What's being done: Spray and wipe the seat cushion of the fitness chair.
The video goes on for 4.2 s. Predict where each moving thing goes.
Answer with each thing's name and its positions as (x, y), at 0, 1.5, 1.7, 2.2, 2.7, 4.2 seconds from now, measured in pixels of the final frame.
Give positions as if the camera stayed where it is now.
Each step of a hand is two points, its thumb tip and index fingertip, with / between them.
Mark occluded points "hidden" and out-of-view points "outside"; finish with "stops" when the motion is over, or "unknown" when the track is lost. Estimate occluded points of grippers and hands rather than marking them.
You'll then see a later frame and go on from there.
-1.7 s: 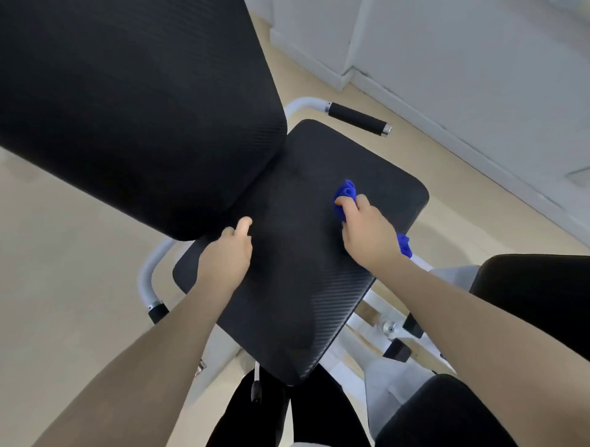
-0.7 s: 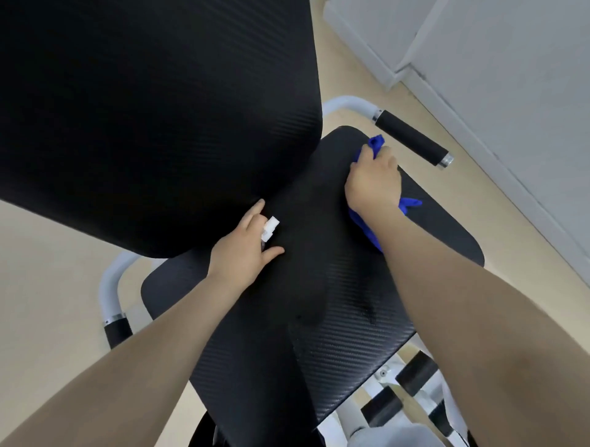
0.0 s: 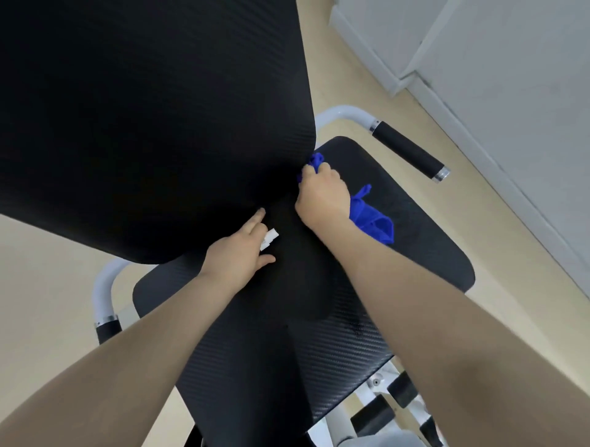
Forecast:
blue cleaning cloth: (364, 212) (434, 300) (436, 233) (439, 287) (445, 280) (354, 231)
small clear spray bottle with white nozzle: (266, 241) (277, 258) (280, 275) (281, 272) (283, 257) (252, 220)
left hand: (272, 255)/(257, 241) (275, 266)/(266, 248) (292, 292)/(277, 250) (292, 296)/(276, 249) (289, 274)/(284, 241) (260, 237)/(268, 206)
right hand: (306, 186)/(307, 173) (368, 289)/(346, 255) (440, 262)/(427, 226) (444, 269)/(439, 243) (449, 240)/(446, 218) (292, 199)/(292, 181)

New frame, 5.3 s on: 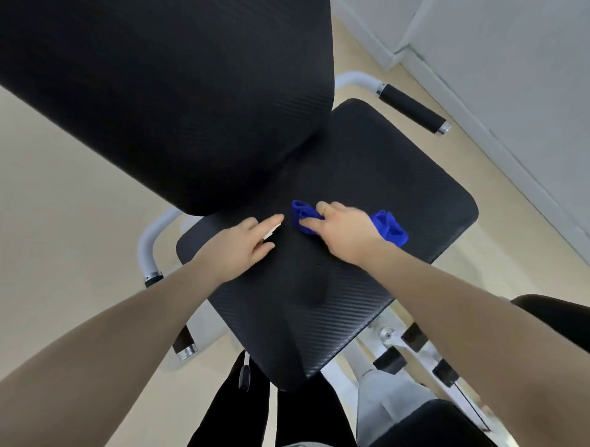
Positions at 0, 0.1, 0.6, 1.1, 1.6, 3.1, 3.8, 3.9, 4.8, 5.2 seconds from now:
blue cleaning cloth: (380, 226) (350, 180) (377, 228) (418, 235) (453, 205) (355, 240) (322, 256) (303, 244) (348, 278) (364, 324)
small clear spray bottle with white nozzle: (270, 232) (268, 233) (281, 256) (319, 247) (362, 232) (226, 252) (216, 248) (217, 248) hidden hidden
left hand: (270, 240)/(280, 210) (269, 241)/(280, 209) (282, 263)/(294, 235) (321, 253)/(332, 225) (361, 241)/(368, 214) (233, 273)/(230, 228) (224, 256)/(222, 222) (224, 258)/(223, 224) (222, 302)/(237, 275) (250, 350)/(262, 319)
right hand: (319, 226)/(298, 209) (360, 192)/(345, 175) (381, 244)/(369, 225) (417, 232)/(408, 215) (460, 207)/(451, 189) (355, 220)/(349, 203) (256, 247)/(249, 232) (280, 206)/(277, 195) (335, 249)/(329, 233) (360, 299)/(355, 281)

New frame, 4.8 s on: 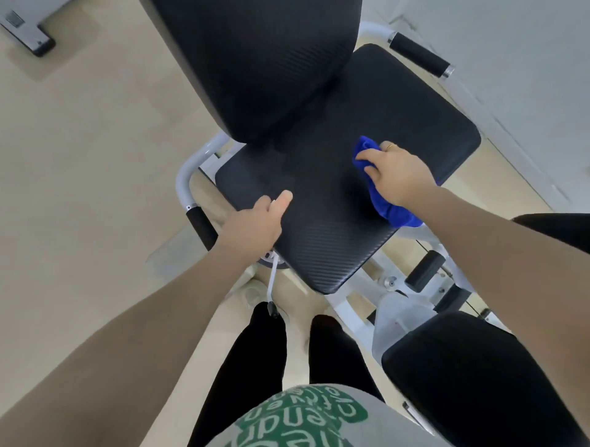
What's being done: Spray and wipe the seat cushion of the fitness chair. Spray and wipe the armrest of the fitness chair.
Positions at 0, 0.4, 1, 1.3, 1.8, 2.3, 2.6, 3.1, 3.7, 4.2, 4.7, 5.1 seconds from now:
blue cleaning cloth: (378, 192) (392, 232) (373, 220) (378, 257) (364, 258) (327, 219) (316, 178) (317, 179) (277, 174) (298, 176) (356, 129) (339, 181)
small clear spray bottle with white nozzle: hidden hidden hidden (275, 238) (266, 232) (225, 208) (232, 194) (218, 190) (191, 197) (215, 191) (232, 196) (229, 205)
left hand: (269, 215)/(282, 190) (293, 260)/(301, 235) (268, 233)/(276, 210) (279, 251)/(265, 214) (275, 246)/(265, 221) (234, 213)/(225, 201) (239, 198)/(231, 181) (226, 196)/(221, 183) (202, 196)/(195, 188) (223, 194)/(219, 183) (237, 200)/(234, 191) (238, 207)/(233, 200)
right hand: (368, 163)/(359, 155) (389, 208)/(382, 198) (372, 201)/(367, 187) (331, 258)/(314, 241) (311, 284)/(298, 268) (272, 233)/(258, 223) (308, 167)/(303, 154) (272, 153)/(266, 141) (226, 175)/(215, 160) (242, 193)/(226, 188) (343, 90)/(339, 81) (277, 195)/(273, 182)

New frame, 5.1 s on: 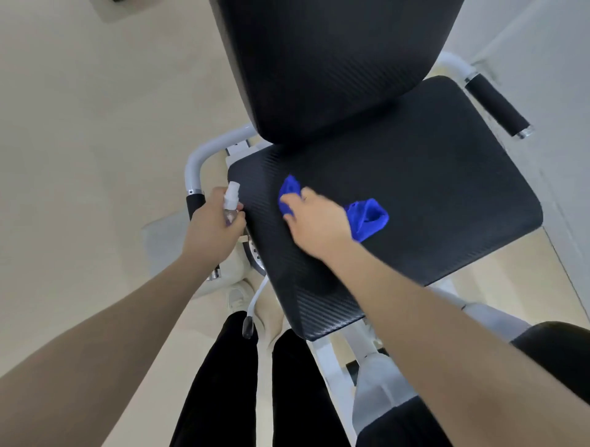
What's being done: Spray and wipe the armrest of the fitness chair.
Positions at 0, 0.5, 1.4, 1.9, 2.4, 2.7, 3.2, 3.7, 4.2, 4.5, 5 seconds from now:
blue cleaning cloth: (360, 217) (411, 249) (257, 244) (198, 233) (183, 226) (178, 190) (217, 214) (238, 276) (173, 212) (223, 243) (183, 264)
small clear spray bottle with white nozzle: (230, 205) (223, 250) (169, 223) (163, 244) (143, 234) (140, 235) (141, 234) (173, 258) (156, 265) (144, 277) (154, 280)
left hand: (239, 210)/(237, 200) (239, 253)/(227, 215) (163, 232)/(176, 208) (169, 251)/(153, 214) (148, 236)/(149, 221) (147, 236)/(146, 220) (152, 231)/(149, 221) (180, 244)/(181, 226) (162, 247)/(162, 234) (150, 259)/(152, 247) (155, 258)/(161, 248)
right hand: (287, 210)/(287, 194) (376, 235)/(370, 223) (235, 222)/(237, 208) (192, 248)/(192, 228) (187, 238)/(188, 234) (184, 197)/(186, 195) (196, 192)/(200, 181) (222, 227)/(216, 235) (187, 215)/(176, 215) (192, 270)/(191, 277) (197, 266)/(186, 263)

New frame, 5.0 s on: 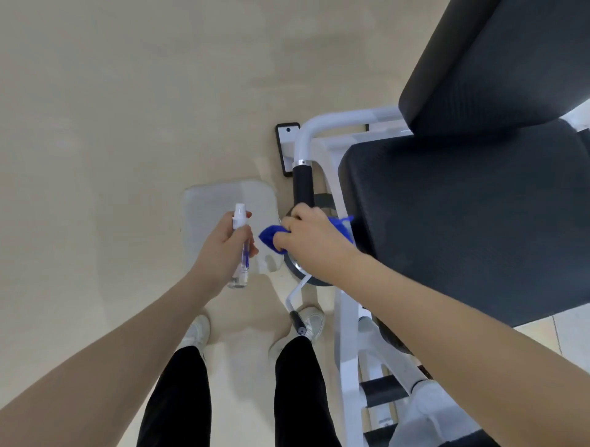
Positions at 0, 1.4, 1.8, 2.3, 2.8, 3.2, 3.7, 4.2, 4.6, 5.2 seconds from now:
blue cleaning cloth: (277, 237) (545, 261) outside outside outside outside (588, 197) (580, 186) outside (586, 201)
small clear spray bottle with white nozzle: (240, 246) (564, 157) outside outside outside outside outside (588, 118) stops
left hand: (250, 222)/(254, 213) (563, 166)/outside outside outside outside outside outside stops
right hand: (293, 242)/(278, 236) (572, 215)/(566, 208) outside outside outside outside outside outside outside outside

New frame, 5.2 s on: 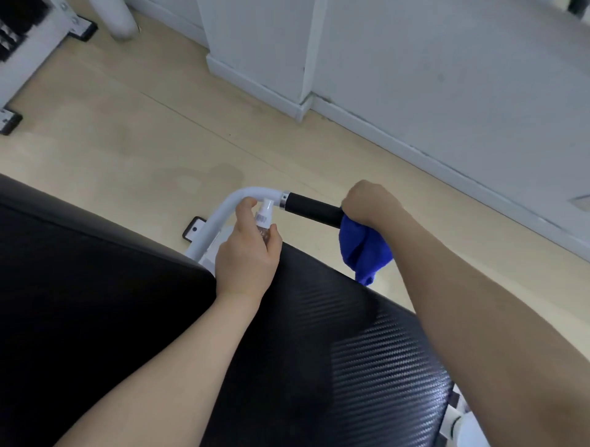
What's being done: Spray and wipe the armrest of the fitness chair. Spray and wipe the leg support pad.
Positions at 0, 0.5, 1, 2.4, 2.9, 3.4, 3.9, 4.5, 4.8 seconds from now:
blue cleaning cloth: (362, 247) (363, 235) (283, 202) outside outside outside outside outside outside
small clear spray bottle with white nozzle: (264, 223) (262, 223) (264, 221) (322, 402) outside outside outside outside outside
left hand: (270, 224)/(254, 201) (268, 223)/(252, 201) (268, 223)/(251, 195) (331, 427)/(330, 352) outside outside outside outside outside
right hand: (351, 205)/(349, 216) (349, 220)/(352, 225) (299, 219)/(289, 208) outside/(476, 394) outside outside outside outside outside

